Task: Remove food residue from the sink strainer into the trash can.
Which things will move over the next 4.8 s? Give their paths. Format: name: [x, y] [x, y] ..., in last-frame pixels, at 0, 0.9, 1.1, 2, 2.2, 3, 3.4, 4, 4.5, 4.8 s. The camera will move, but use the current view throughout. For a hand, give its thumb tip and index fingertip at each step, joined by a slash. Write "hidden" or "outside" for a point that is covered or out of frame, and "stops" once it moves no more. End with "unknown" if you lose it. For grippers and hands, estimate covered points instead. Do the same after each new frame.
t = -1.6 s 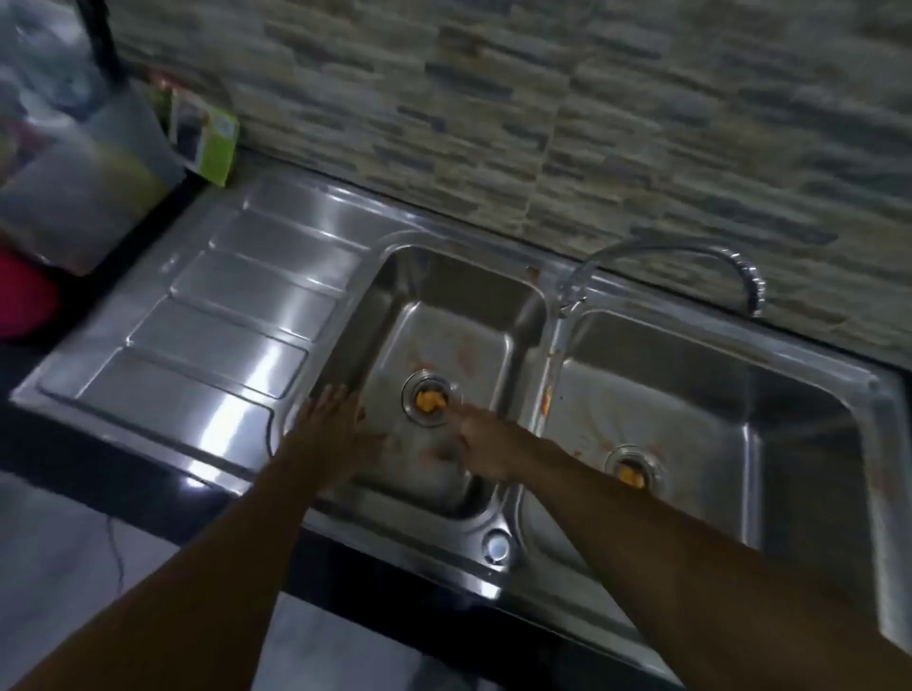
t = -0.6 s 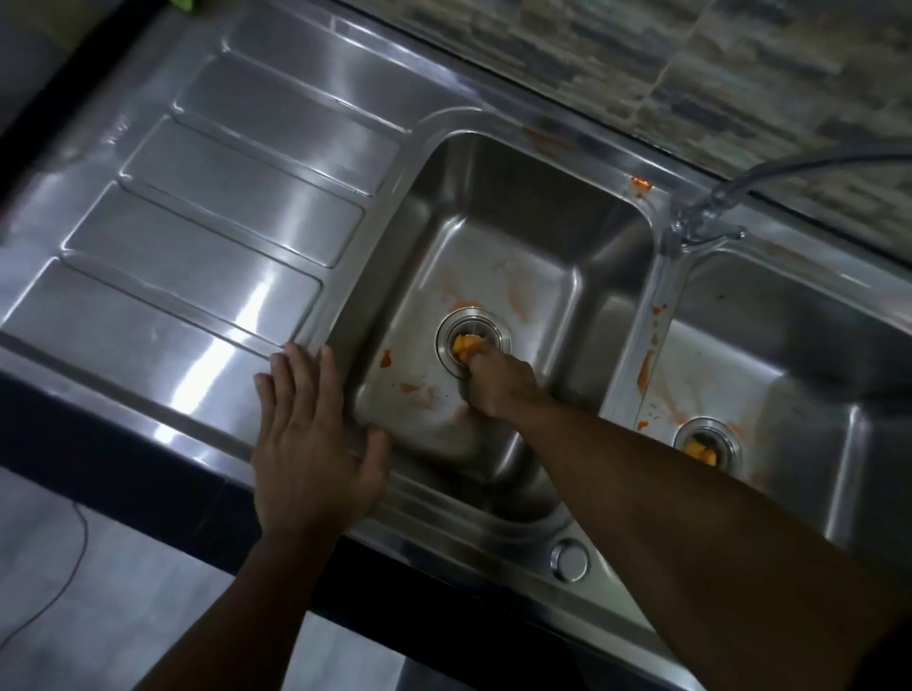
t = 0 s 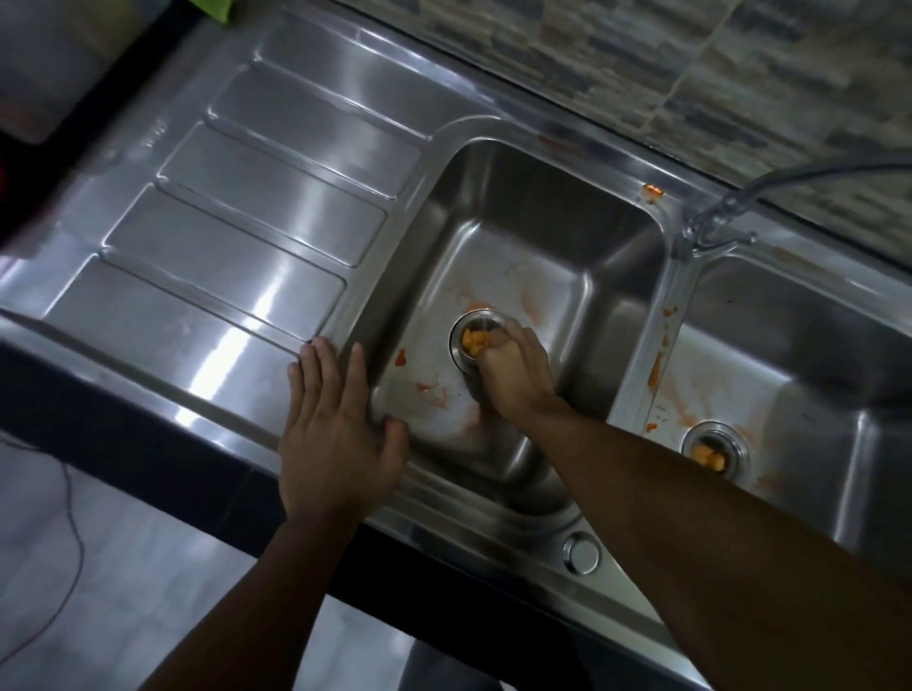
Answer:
round metal sink strainer: [479, 339] [745, 471] [730, 498] [660, 477] [668, 484] stops
round metal sink strainer: [711, 456] [711, 456] [711, 456] [711, 456] [711, 456] [709, 456] [711, 455] [714, 454] [779, 513] [765, 523]
left hand: [397, 409]/[347, 340] [646, 515]/[638, 442] [662, 537]/[666, 468] [655, 512]/[662, 442] [657, 511]/[664, 444] [651, 511]/[661, 444] [654, 513]/[660, 445] [652, 513]/[663, 447] [668, 529]/[671, 459] [663, 515]/[663, 448]
right hand: [480, 362]/[476, 342] [744, 520]/[755, 499] [732, 540]/[734, 512] [663, 491]/[671, 497] [731, 479]/[723, 472] [711, 489]/[712, 475] [710, 479]/[715, 467] [721, 487]/[720, 466] [806, 547]/[792, 529] [792, 540]/[782, 529]

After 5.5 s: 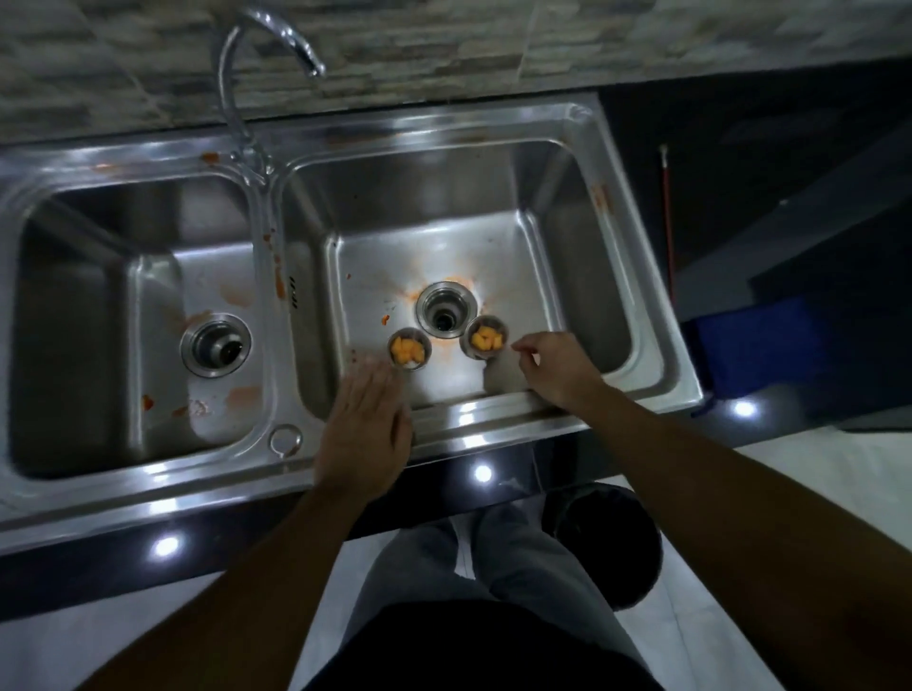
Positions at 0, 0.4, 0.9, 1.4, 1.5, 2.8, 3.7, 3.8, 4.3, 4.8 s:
round metal sink strainer: [409, 349] [409, 349] [409, 349] [409, 349] [409, 349] [431, 338] [761, 531] [759, 546] [667, 539] [638, 543]
thin red paintbrush: [668, 228] [668, 228] [672, 208] [602, 238] [577, 285] [520, 386] [890, 637] [874, 657] [711, 642] [677, 626]
left hand: [406, 408]/[400, 370] [532, 384]/[509, 364] [542, 385]/[514, 360] [540, 377]/[512, 343] [525, 369]/[496, 332] [449, 364]/[435, 319] [773, 587]/[780, 509] [774, 600]/[773, 523] [662, 564]/[679, 524] [629, 561]/[651, 532]
right hand: [522, 356]/[516, 355] [611, 284]/[597, 276] [666, 223]/[675, 208] [600, 242]/[595, 205] [576, 273]/[562, 234] [506, 361]/[496, 339] [896, 600]/[892, 577] [880, 618]/[876, 598] [709, 616]/[711, 595] [673, 597]/[669, 579]

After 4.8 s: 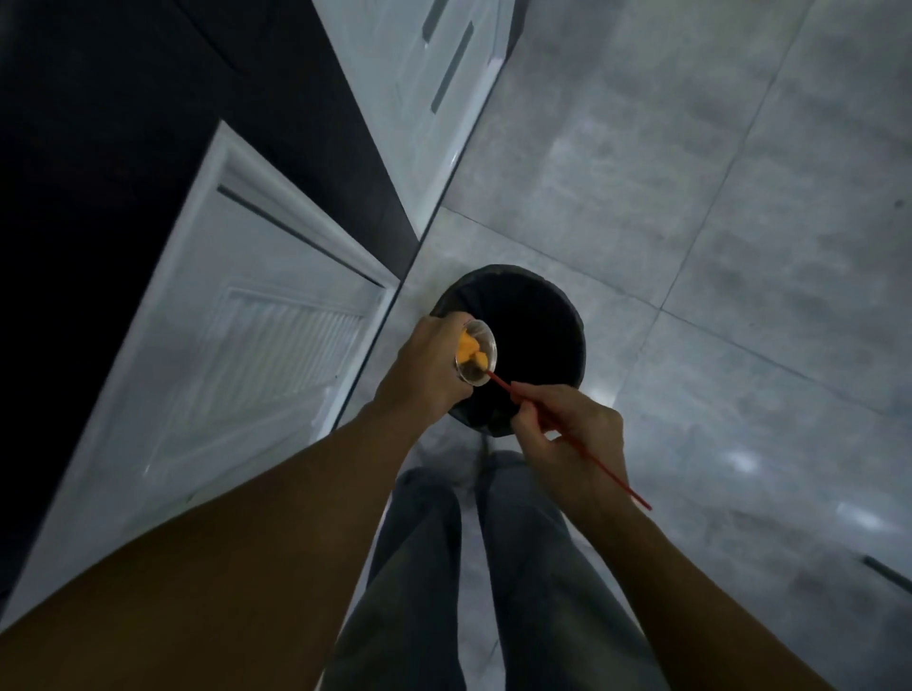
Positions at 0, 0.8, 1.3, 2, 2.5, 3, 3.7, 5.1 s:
round metal sink strainer: [475, 352] [492, 353] [491, 359] [488, 362] [490, 367] [488, 368] [496, 367] outside
thin red paintbrush: [560, 432] [585, 433] [589, 437] [580, 432] [580, 429] [577, 441] [594, 438] hidden
left hand: [479, 388]/[473, 324] [498, 387]/[491, 325] [494, 389]/[492, 333] [491, 390]/[485, 332] [495, 394]/[484, 334] stops
right hand: [524, 402]/[509, 378] [549, 401]/[534, 380] [551, 399]/[534, 378] [546, 399]/[535, 377] [539, 399]/[522, 380] [532, 408]/[516, 395] [554, 407]/[539, 391] unknown

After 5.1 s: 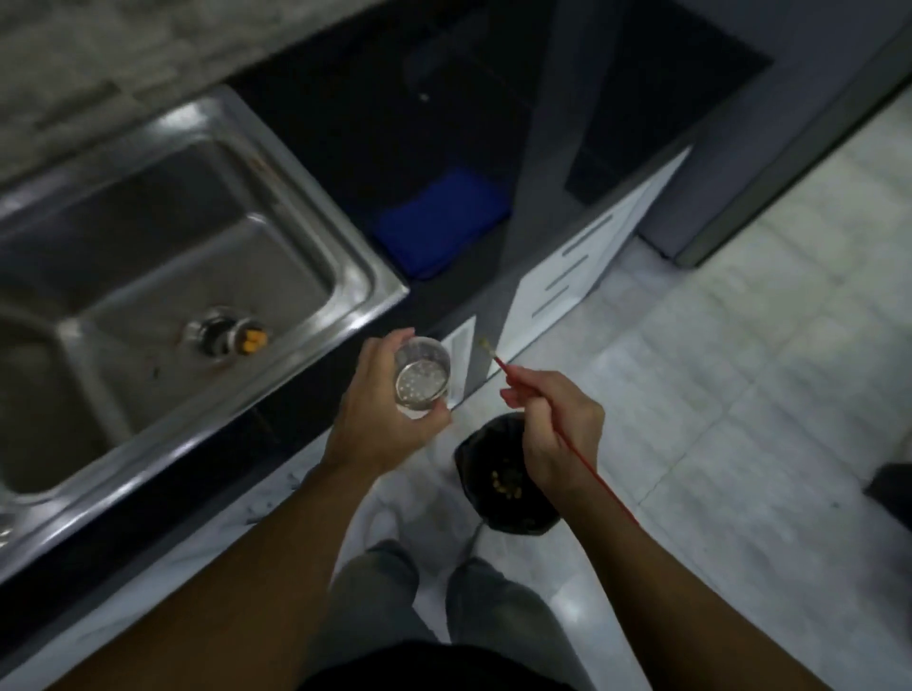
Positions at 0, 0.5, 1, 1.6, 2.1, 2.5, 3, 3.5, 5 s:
round metal sink strainer: [420, 373] [140, 360] [186, 389] [183, 394] [180, 397] [180, 397] [180, 397] hidden hidden
round metal sink strainer: [249, 338] [249, 338] [249, 338] [249, 338] [248, 330] [219, 305] [458, 357] [540, 443] [520, 458]
thin red paintbrush: [559, 432] [254, 347] [265, 345] [270, 349] [273, 347] [291, 333] [541, 420] [584, 515] [559, 523]
left hand: [444, 409]/[414, 330] [161, 383]/[104, 329] [193, 406]/[168, 374] [230, 368]/[195, 330] [256, 355]/[240, 308] [236, 337]/[205, 285] [464, 405]/[457, 327] [534, 472]/[543, 426] [512, 477]/[523, 440]
right hand: [540, 395]/[511, 370] [215, 323]/[208, 317] [238, 326]/[243, 310] [243, 327]/[252, 318] [247, 326]/[257, 317] [275, 309]/[273, 282] [535, 389]/[540, 360] [580, 502]/[585, 483] [550, 499]/[548, 485]

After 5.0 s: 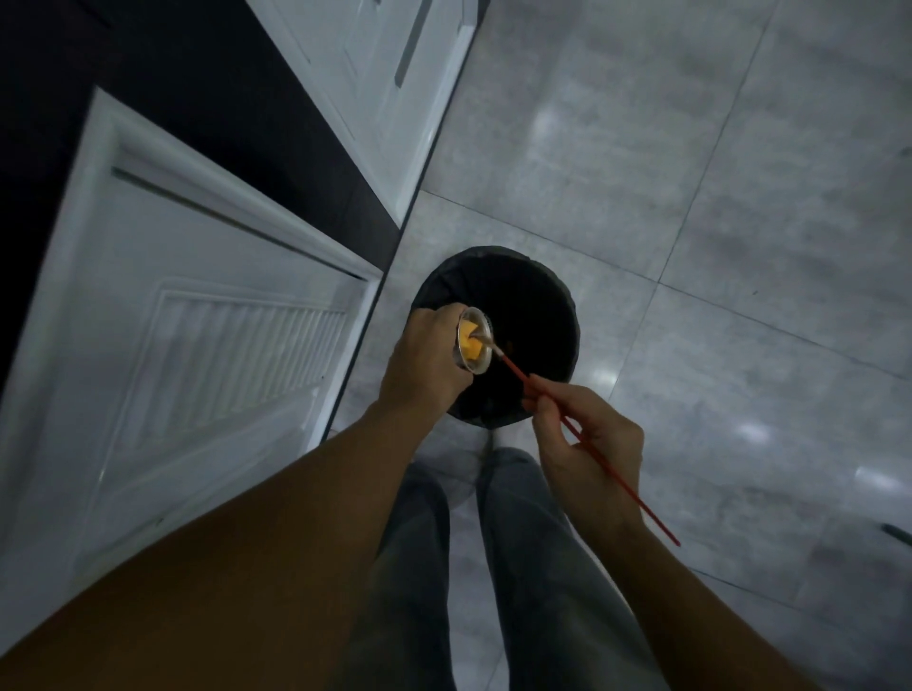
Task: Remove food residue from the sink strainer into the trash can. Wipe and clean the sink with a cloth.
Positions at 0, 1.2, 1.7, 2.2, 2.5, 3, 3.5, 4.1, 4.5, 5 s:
round metal sink strainer: [473, 339] [483, 353] [476, 362] [473, 362] [479, 360] [473, 364] [455, 366] hidden outside outside
thin red paintbrush: [577, 435] [570, 447] [580, 438] [582, 439] [570, 434] [565, 440] [652, 453] hidden hidden outside
left hand: [474, 376]/[465, 308] [485, 387]/[473, 320] [479, 391]/[474, 335] [473, 392]/[470, 336] [482, 388]/[473, 330] [474, 395]/[464, 336] [467, 415]/[435, 321] unknown
right hand: [545, 398]/[533, 375] [529, 408]/[514, 386] [540, 402]/[523, 383] [545, 405]/[531, 385] [536, 404]/[521, 388] [527, 410]/[514, 390] [609, 407]/[580, 379] unknown

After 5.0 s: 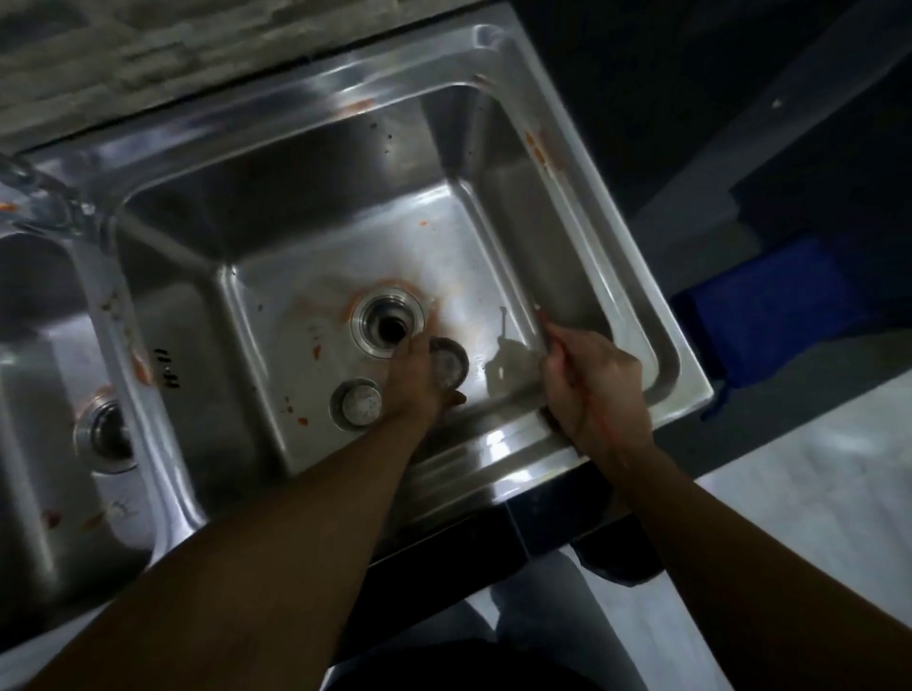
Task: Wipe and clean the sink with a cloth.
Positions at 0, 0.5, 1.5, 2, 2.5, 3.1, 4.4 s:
thin red paintbrush: [584, 392] [576, 385] [664, 195] [629, 164] [628, 156] stops
blue cloth: [774, 311] [774, 311] [774, 311] [774, 311] [774, 311] [789, 300] [238, 441]
left hand: [461, 390]/[428, 326] [480, 384]/[430, 334] [558, 399]/[534, 377] [551, 396]/[533, 371] [590, 376]/[575, 343] [753, 365]/[735, 291] [141, 612]/[132, 556]
right hand: [558, 348]/[548, 323] [549, 348]/[542, 326] [659, 198]/[649, 139] [637, 199]/[612, 127] [735, 251]/[720, 184] [805, 355]/[795, 278] [292, 459]/[231, 403]

